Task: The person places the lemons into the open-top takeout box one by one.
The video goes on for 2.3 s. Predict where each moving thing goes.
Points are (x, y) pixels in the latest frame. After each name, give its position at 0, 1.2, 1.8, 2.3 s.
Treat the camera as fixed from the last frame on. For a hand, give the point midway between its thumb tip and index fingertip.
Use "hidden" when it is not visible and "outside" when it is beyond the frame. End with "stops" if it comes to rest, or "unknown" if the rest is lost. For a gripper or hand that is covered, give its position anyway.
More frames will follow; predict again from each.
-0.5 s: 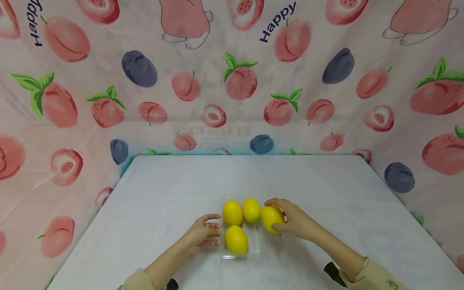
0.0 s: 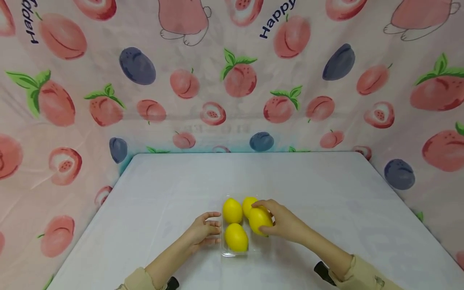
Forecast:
yellow lemon: (260, 221) (254, 233) stops
right hand: (257, 217) (250, 232) (249, 238) (253, 229)

